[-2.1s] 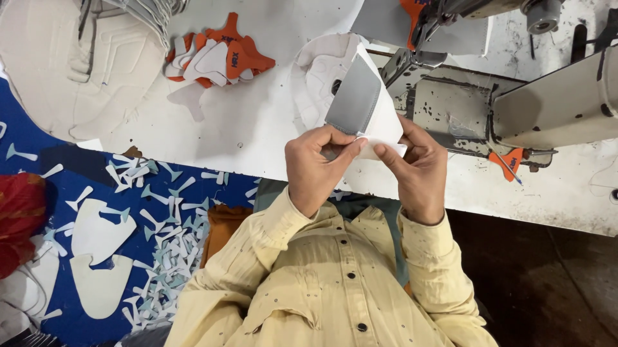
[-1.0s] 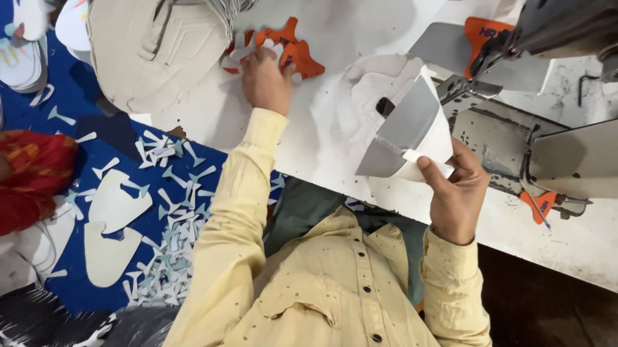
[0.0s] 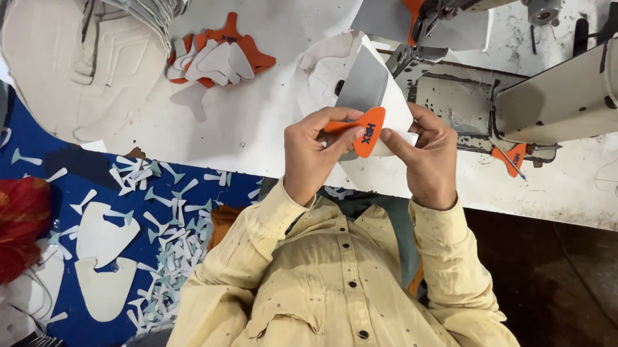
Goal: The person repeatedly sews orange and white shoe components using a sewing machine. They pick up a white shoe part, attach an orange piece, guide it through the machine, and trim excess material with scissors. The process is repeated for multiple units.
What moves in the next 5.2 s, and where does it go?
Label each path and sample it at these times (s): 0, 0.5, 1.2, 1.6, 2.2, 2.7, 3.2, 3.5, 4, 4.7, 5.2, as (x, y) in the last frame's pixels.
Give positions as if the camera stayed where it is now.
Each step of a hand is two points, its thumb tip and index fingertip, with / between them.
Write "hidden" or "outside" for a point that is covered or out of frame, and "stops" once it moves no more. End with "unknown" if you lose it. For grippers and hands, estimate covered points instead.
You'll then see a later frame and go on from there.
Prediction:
white and grey shoe upper: (359, 92) (356, 87) (354, 93) (356, 97) (347, 116) (420, 131) (433, 63) (433, 55) (429, 55) (434, 55) (425, 42)
orange HRX heel patch: (365, 130) (362, 130) (362, 137) (360, 138) (331, 143) (399, 129) (417, 47) (416, 36) (406, 36) (412, 30) (412, 9)
left hand: (360, 129)/(359, 117) (362, 129)/(359, 115) (353, 134)/(315, 97) (364, 141)/(362, 132) (334, 146)/(327, 123) (391, 148)/(394, 100) (405, 66)/(404, 12) (402, 56)/(400, 4) (390, 57)/outside (392, 36)/outside (398, 15)/outside
right hand: (381, 133)/(390, 105) (380, 135)/(388, 106) (376, 139)/(387, 113) (376, 142)/(390, 118) (372, 135)/(371, 96) (438, 173)/(403, 126) (454, 93)/(428, 46) (459, 77)/(428, 30) (435, 92)/(428, 56) (447, 83)/(436, 48) (425, 78)/(423, 31)

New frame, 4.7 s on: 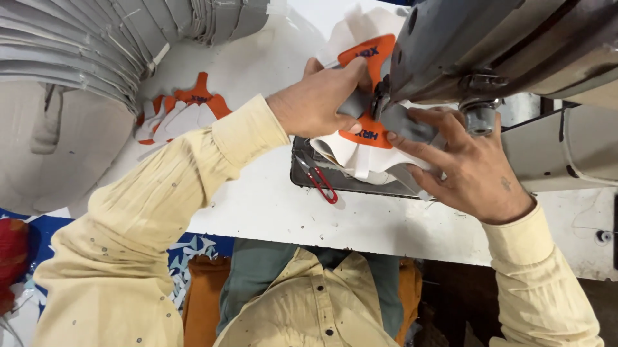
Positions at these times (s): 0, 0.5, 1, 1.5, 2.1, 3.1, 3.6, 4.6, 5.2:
white and grey shoe upper: (396, 140) (386, 130) (372, 126) (361, 125) (359, 122) (362, 139) stops
orange HRX heel patch: (368, 130) (367, 113) (361, 104) (356, 102) (358, 97) (356, 120) stops
shoe upper with orange patch: (362, 46) (362, 46) (362, 46) (362, 46) (362, 46) (362, 46) (362, 46) (280, 118) hidden
red thread snips: (319, 180) (319, 180) (319, 180) (319, 180) (319, 180) (319, 180) (319, 180) (288, 205) (292, 216)
left hand: (353, 126)/(358, 82) (357, 104)/(405, 62) (352, 98)/(403, 61) (346, 106)/(352, 67) (344, 99)/(354, 57) (363, 142)/(337, 128) (301, 193)/(289, 180) (265, 157)/(249, 134) (316, 131)/(294, 106)
right hand: (410, 172)/(394, 144) (385, 176)/(378, 135) (381, 165)/(377, 129) (413, 150)/(392, 131) (419, 153)/(393, 128) (382, 92)/(380, 71) (345, 223)/(343, 213) (319, 152)/(306, 162) (341, 230)/(332, 215)

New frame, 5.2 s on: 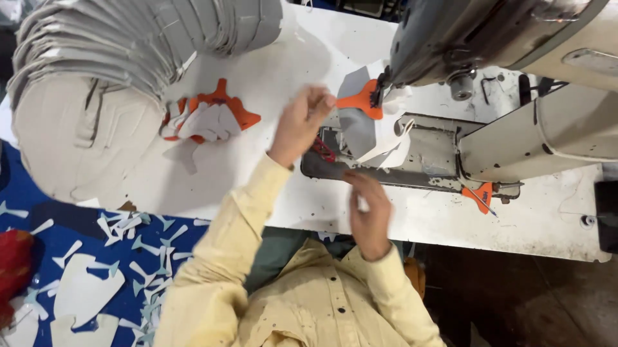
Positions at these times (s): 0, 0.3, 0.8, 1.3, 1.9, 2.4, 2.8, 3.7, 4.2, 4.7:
white and grey shoe upper: (372, 123) (376, 127) (380, 120) (376, 121) (370, 124) (387, 130) (384, 128) (388, 111) (395, 100) (382, 93)
orange HRX heel patch: (365, 100) (372, 102) (374, 97) (368, 85) (365, 92) (369, 121) (374, 124) (377, 104) (381, 86) (385, 83)
left hand: (335, 106)/(317, 89) (379, 107)/(377, 109) (376, 99)/(372, 94) (373, 93)/(358, 84) (339, 99)/(348, 78) (354, 153)/(365, 125) (371, 163)/(372, 126) (360, 133)/(371, 105) (362, 111)/(382, 95) (199, 135)/(149, 124)
right hand: (354, 192)/(347, 177) (385, 158)/(391, 147) (384, 155)/(387, 138) (399, 139)/(398, 125) (399, 137)/(401, 116) (413, 135)/(400, 120) (415, 119)/(403, 108) (417, 110)/(410, 103) (592, 187)/(605, 188) (508, 218)/(513, 203)

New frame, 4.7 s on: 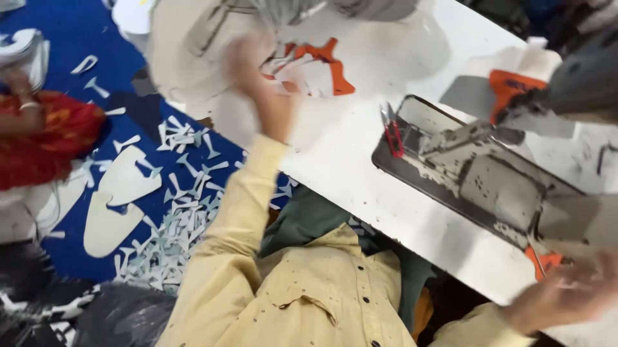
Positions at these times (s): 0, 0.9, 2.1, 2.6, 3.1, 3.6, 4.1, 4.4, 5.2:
white and grey shoe upper: hidden (283, 125) (415, 136) (427, 139) (433, 138) (428, 139) (422, 137) (417, 137) (434, 138)
left hand: (290, 73)/(254, 43) (213, 107)/(198, 97) (429, 176)/(430, 148) (430, 190)/(427, 171) (437, 174)/(425, 169) (441, 175)/(418, 146) (431, 174)/(425, 159) (381, 134)/(379, 121) (416, 174)/(410, 165)
right hand: (582, 273)/(595, 260) (400, 203)/(388, 190) (454, 190)/(450, 181) (468, 190)/(451, 178) (464, 190)/(449, 182) (459, 188)/(444, 186) (448, 188)/(442, 179) (442, 179)/(443, 174) (450, 178)/(449, 177)

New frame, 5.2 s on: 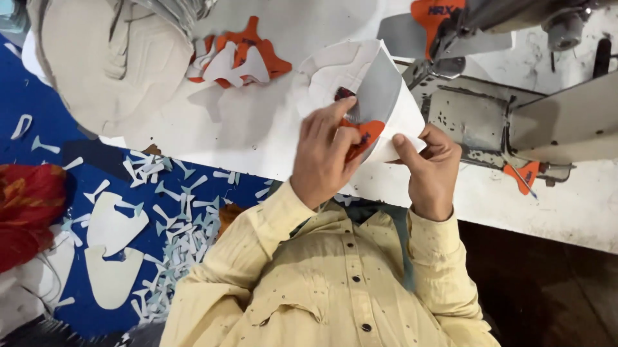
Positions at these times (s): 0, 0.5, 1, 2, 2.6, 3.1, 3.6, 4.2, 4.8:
white and grey shoe upper: (372, 98) (372, 107) (365, 102) (366, 99) (363, 95) (362, 95) (355, 100) (348, 142) (443, 119)
orange HRX heel patch: (363, 137) (347, 130) (340, 142) (379, 134) (377, 132) (375, 133) (370, 140) (341, 166) (424, 121)
left hand: (360, 143)/(349, 137) (346, 136)/(335, 127) (331, 140)/(331, 139) (373, 134)/(367, 136) (372, 132)/(366, 135) (372, 133)/(362, 135) (362, 144)/(359, 140) (334, 168)/(333, 139) (416, 125)/(416, 81)
right hand: (398, 136)/(398, 135) (399, 139)/(399, 138) (395, 138)/(395, 134) (397, 135)/(395, 131) (393, 137)/(393, 133) (390, 140)/(392, 135) (378, 145)/(384, 139) (379, 159)/(356, 125) (462, 154)/(435, 108)

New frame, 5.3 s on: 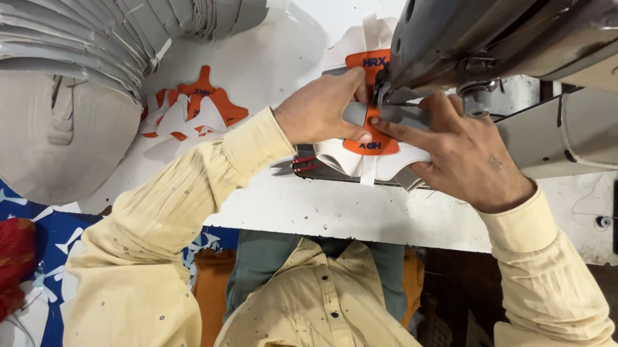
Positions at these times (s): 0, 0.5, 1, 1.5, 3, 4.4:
white and grey shoe upper: (391, 140) (390, 130) (388, 125) (382, 117) (359, 112) (360, 128)
orange HRX heel patch: (372, 138) (368, 129) (366, 121) (363, 103) (358, 90) (355, 116)
left hand: (368, 140)/(358, 97) (364, 130)/(357, 82) (353, 116)/(354, 74) (355, 94)/(390, 52) (349, 90)/(359, 55) (361, 130)/(341, 111)
right hand: (431, 155)/(381, 120) (415, 165)/(394, 138) (415, 154)/(397, 130) (384, 161)/(374, 120) (416, 135)/(389, 108) (389, 88)/(380, 66)

